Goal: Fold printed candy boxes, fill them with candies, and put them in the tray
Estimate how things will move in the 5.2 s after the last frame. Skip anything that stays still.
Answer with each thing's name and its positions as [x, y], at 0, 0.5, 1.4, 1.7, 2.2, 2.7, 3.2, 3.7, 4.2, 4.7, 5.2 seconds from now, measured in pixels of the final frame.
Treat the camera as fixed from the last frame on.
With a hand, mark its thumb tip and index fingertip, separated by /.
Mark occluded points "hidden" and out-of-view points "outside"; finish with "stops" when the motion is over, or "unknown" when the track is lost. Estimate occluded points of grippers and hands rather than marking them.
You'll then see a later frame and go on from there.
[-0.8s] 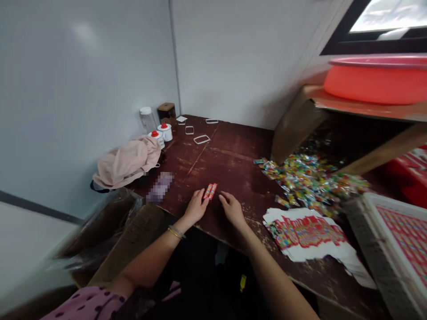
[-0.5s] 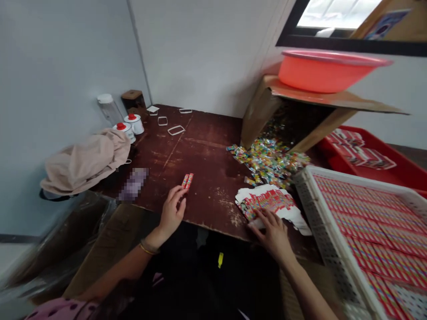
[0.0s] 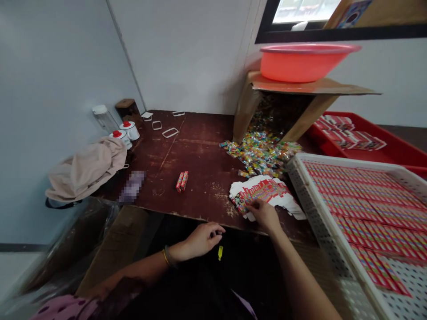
colorful printed candy box: [244, 205] [244, 201] [213, 238] [212, 234] [211, 252] [205, 272] [201, 271] [205, 237] [196, 215] [204, 222] [204, 220]
small wrapped candy packet: hidden hidden hidden hidden hidden hidden hidden hidden [213, 192] [206, 213] hidden
left hand: [220, 238]/[225, 233] [221, 230]/[223, 222] [216, 238]/[218, 237] [222, 243]/[217, 240] [212, 247]/[213, 235] [210, 257]/[209, 245] [203, 262]/[211, 258] [201, 241]/[204, 225] [199, 220]/[203, 208] [210, 232]/[212, 218] [212, 228]/[213, 218]
right hand: [245, 205]/[249, 207] [243, 199]/[243, 203] [217, 226]/[213, 227] [215, 230]/[214, 230] [219, 241]/[221, 240] [209, 259]/[208, 254] [205, 251]/[201, 254] [211, 226]/[207, 223] [206, 204]/[209, 192] [211, 209]/[211, 206] [213, 214]/[205, 207]

